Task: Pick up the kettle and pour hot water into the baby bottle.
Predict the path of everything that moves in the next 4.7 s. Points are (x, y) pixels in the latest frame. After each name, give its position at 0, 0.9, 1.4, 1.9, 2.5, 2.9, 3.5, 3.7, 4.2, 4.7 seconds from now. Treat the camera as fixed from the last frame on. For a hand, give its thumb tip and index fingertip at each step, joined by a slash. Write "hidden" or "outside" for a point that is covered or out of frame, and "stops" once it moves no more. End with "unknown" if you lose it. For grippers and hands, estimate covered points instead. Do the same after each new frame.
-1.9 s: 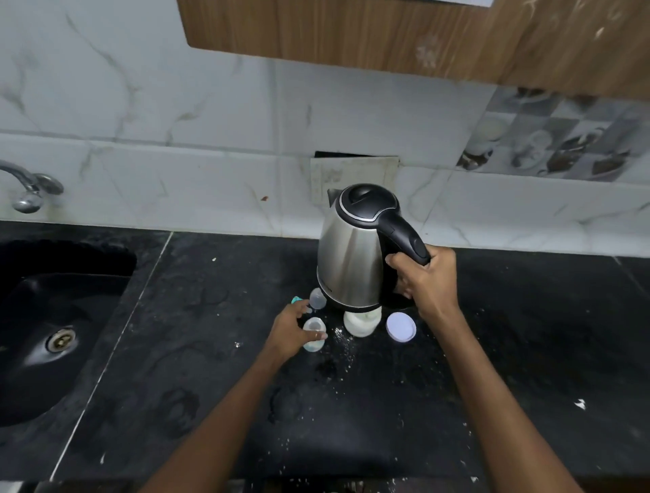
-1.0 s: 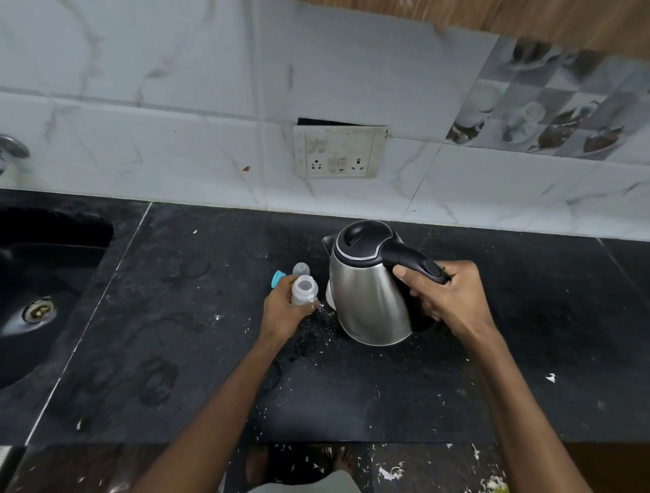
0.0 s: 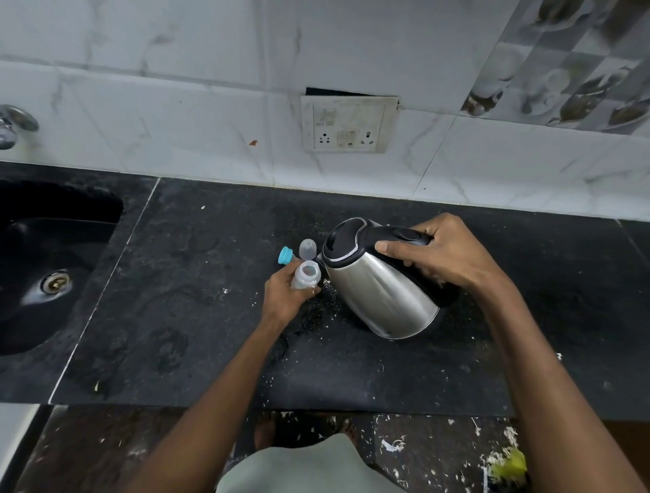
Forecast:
steel electric kettle with black handle: (382, 280) (388, 285) (390, 290) (394, 288) (399, 286) stops
baby bottle: (307, 275) (308, 283) (309, 286) (303, 294) (300, 295) stops
left hand: (319, 291)/(313, 267) (322, 298)/(316, 272) (323, 302)/(316, 276) (317, 310)/(311, 284) (314, 312)/(307, 286) stops

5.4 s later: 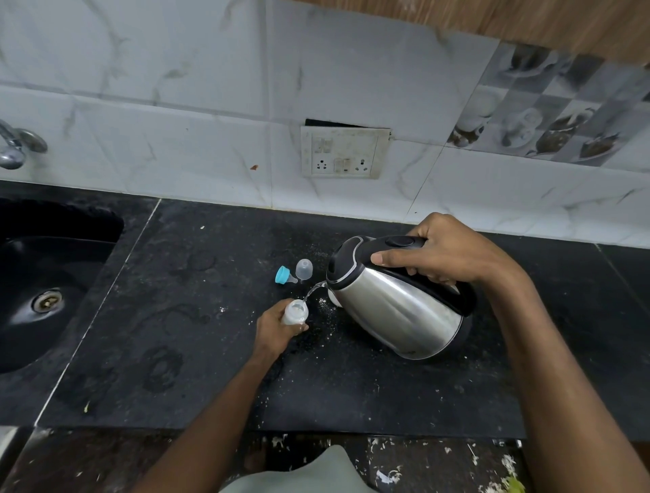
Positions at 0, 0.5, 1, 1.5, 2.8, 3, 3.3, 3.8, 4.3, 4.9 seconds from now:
steel electric kettle with black handle: (397, 297) (397, 297) (400, 297) (401, 298) (390, 297) (378, 297) (355, 282) (288, 212) (264, 209) (271, 204)
baby bottle: (296, 313) (296, 314) (296, 314) (297, 315) (300, 308) (298, 301) (286, 298) (257, 319) (247, 310) (254, 311)
left hand: (308, 330)/(302, 304) (310, 331)/(304, 304) (306, 332)/(301, 307) (308, 331)/(299, 307) (314, 322)/(304, 297) (312, 316)/(302, 293) (295, 316)/(287, 291) (272, 334)/(261, 311) (262, 322)/(248, 301) (267, 323)/(254, 300)
right hand: (373, 257)/(415, 271) (371, 256)/(415, 271) (374, 256)/(417, 270) (373, 258)/(416, 271) (380, 253)/(415, 270) (385, 257)/(412, 277) (382, 237)/(401, 263) (299, 192)/(319, 206) (266, 196)/(274, 212) (258, 206)/(263, 221)

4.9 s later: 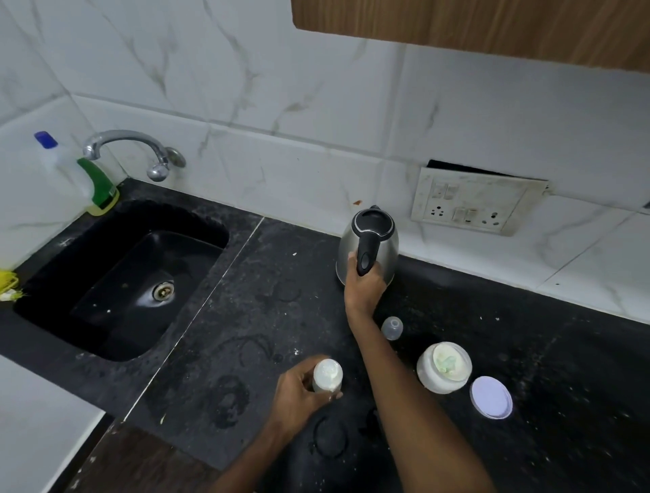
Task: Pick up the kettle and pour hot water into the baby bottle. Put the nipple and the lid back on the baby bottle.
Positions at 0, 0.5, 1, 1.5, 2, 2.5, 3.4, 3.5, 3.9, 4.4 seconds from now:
baby bottle: (327, 377) (329, 373) (327, 369) (329, 370) (338, 371) (334, 375) (373, 378) (380, 380) (391, 380) (394, 383)
bottle nipple with blue ring: (368, 332) (368, 332) (368, 332) (368, 332) (368, 332) (367, 331) (402, 361) stops
left hand: (339, 397)/(330, 364) (340, 393)/(332, 361) (340, 389)/(330, 357) (342, 390)/(332, 357) (352, 391)/(343, 360) (350, 394)/(339, 362) (393, 398)/(377, 358) (402, 397)/(384, 355) (415, 396)/(398, 355) (416, 396)/(403, 349)
right hand: (354, 253)/(356, 271) (350, 254)/(349, 265) (347, 256)/(346, 267) (353, 276)/(370, 275) (372, 337)/(382, 313) (364, 342)/(376, 321) (410, 385)/(395, 348) (415, 381)/(392, 348) (421, 379)/(393, 353) (393, 374)/(429, 368)

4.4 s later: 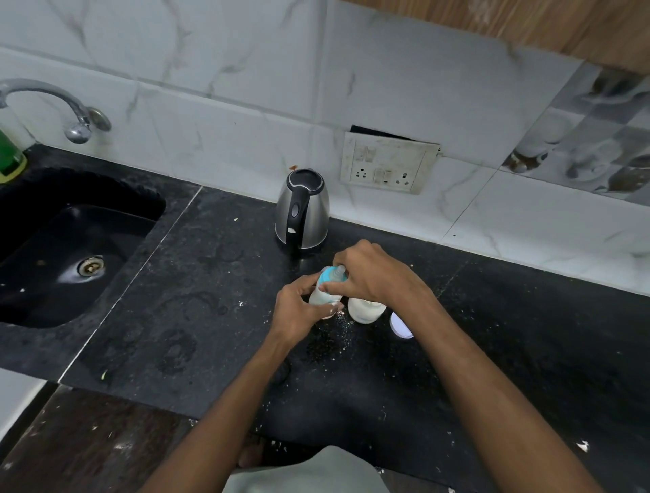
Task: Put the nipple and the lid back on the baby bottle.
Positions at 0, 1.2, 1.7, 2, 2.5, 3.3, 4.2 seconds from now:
right hand: (322, 287)/(349, 280) (347, 291)/(318, 268) (337, 296)/(323, 278) (318, 293)/(353, 273) (322, 292)/(350, 267) (323, 285)/(330, 264) (309, 277)/(333, 258)

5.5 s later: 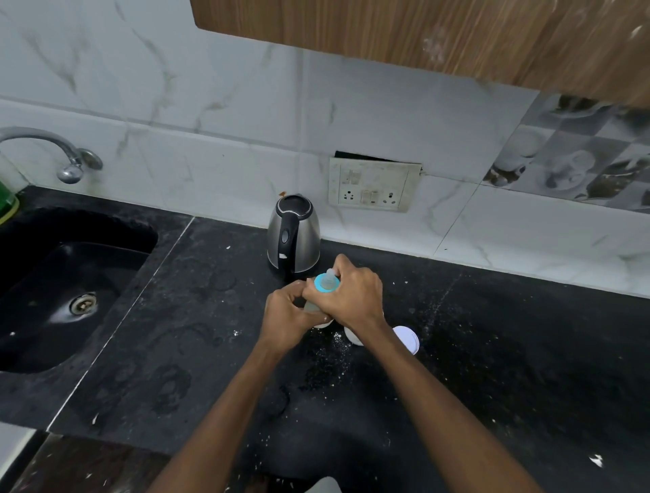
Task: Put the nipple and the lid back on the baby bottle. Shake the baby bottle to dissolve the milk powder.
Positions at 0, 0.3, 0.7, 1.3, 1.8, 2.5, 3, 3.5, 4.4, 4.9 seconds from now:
baby bottle: (319, 310) (309, 315) (291, 314) (285, 319) (290, 325) (314, 318) (316, 314) (305, 304) (340, 292) (337, 302)
bottle nipple with blue ring: (327, 283) (309, 291) (291, 293) (287, 300) (299, 307) (322, 299) (321, 293) (310, 283) (369, 271) (356, 276)
clear plastic bottle cap: hidden hidden (320, 298) (319, 302) (308, 266) (326, 286) (324, 281) (313, 274) (378, 266) (360, 271)
left hand: (329, 319)/(322, 298) (323, 320)/(311, 295) (307, 319)/(292, 293) (298, 327)/(287, 299) (310, 331)/(299, 300) (332, 325)/(324, 295) (336, 319)/(324, 290) (321, 311)/(315, 280) (278, 308)/(282, 288) (268, 301)/(276, 289)
right hand: (308, 283)/(336, 281) (312, 303)/(324, 279) (331, 292)/(334, 281) (323, 302)/(320, 286) (311, 278)/(310, 254) (339, 298)/(318, 274) (333, 296)/(314, 270) (310, 296)/(303, 248) (347, 281)/(367, 264) (347, 284)/(349, 272)

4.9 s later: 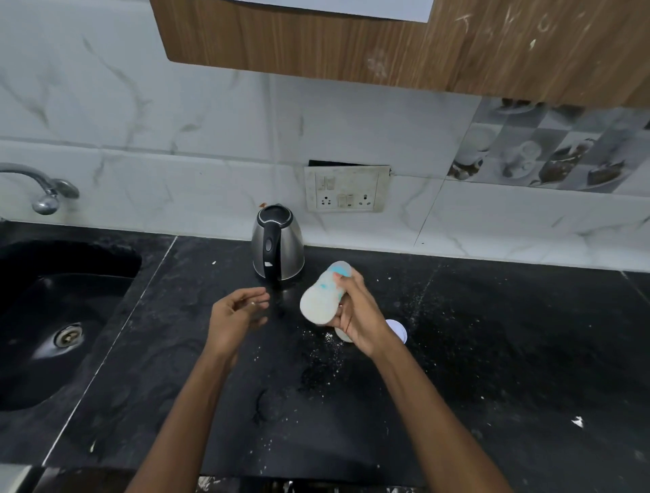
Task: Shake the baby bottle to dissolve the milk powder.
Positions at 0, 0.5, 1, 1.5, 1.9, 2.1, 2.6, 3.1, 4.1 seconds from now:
baby bottle: (323, 300) (287, 337) (291, 302) (291, 318) (289, 313) (287, 313) (289, 305) (297, 289) (318, 268)
bottle nipple with blue ring: (338, 273) (291, 301) (314, 277) (309, 285) (307, 279) (308, 280) (308, 270) (318, 259) hidden
clear plastic bottle cap: (341, 268) (293, 290) (320, 269) (314, 278) (312, 271) (313, 271) (313, 260) (325, 249) hidden
right hand: (330, 281)/(331, 271) (284, 310)/(295, 276) (297, 291)/(313, 268) (298, 296)/(311, 274) (297, 295)/(310, 268) (295, 297)/(311, 268) (299, 282)/(316, 253) (304, 275)/(323, 244) (324, 258)/(311, 266)

